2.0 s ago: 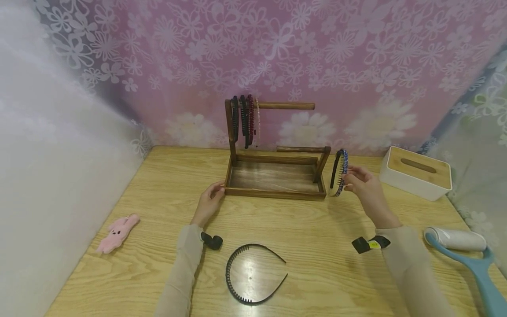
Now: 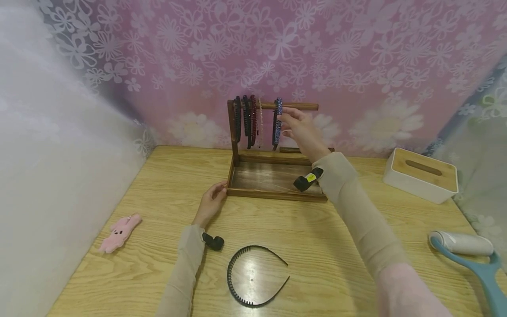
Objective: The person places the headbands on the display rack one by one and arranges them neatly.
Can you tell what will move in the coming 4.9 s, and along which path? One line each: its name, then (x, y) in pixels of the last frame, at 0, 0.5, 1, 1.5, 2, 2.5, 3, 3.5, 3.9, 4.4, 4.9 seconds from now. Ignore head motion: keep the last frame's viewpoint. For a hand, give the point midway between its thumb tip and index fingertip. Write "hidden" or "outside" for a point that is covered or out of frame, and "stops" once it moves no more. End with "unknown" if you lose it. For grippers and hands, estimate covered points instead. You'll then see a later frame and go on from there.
blue beaded headband: (278, 122) (268, 121) stops
black toothed headband: (253, 276) (253, 276) (253, 276) (253, 276) (253, 276) (252, 274) (266, 259) (282, 224) (310, 210) (339, 183) (344, 143)
right hand: (285, 113) (274, 114) (275, 134) (268, 184) (245, 248) (237, 294) (258, 278) (282, 234) (312, 206) (347, 178) (355, 136)

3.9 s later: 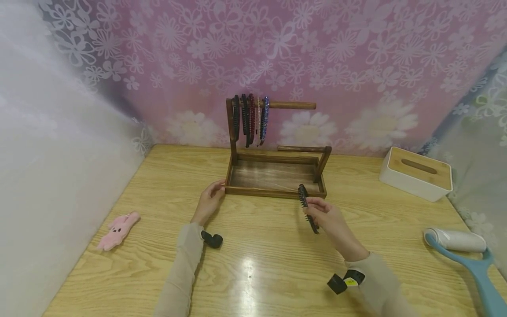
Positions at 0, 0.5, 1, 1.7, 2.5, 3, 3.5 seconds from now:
black toothed headband: (307, 208) (336, 180) (341, 141) (309, 115) (273, 120) stops
right hand: (310, 203) (344, 175) (351, 135) (317, 109) (279, 114) (289, 126) (312, 155)

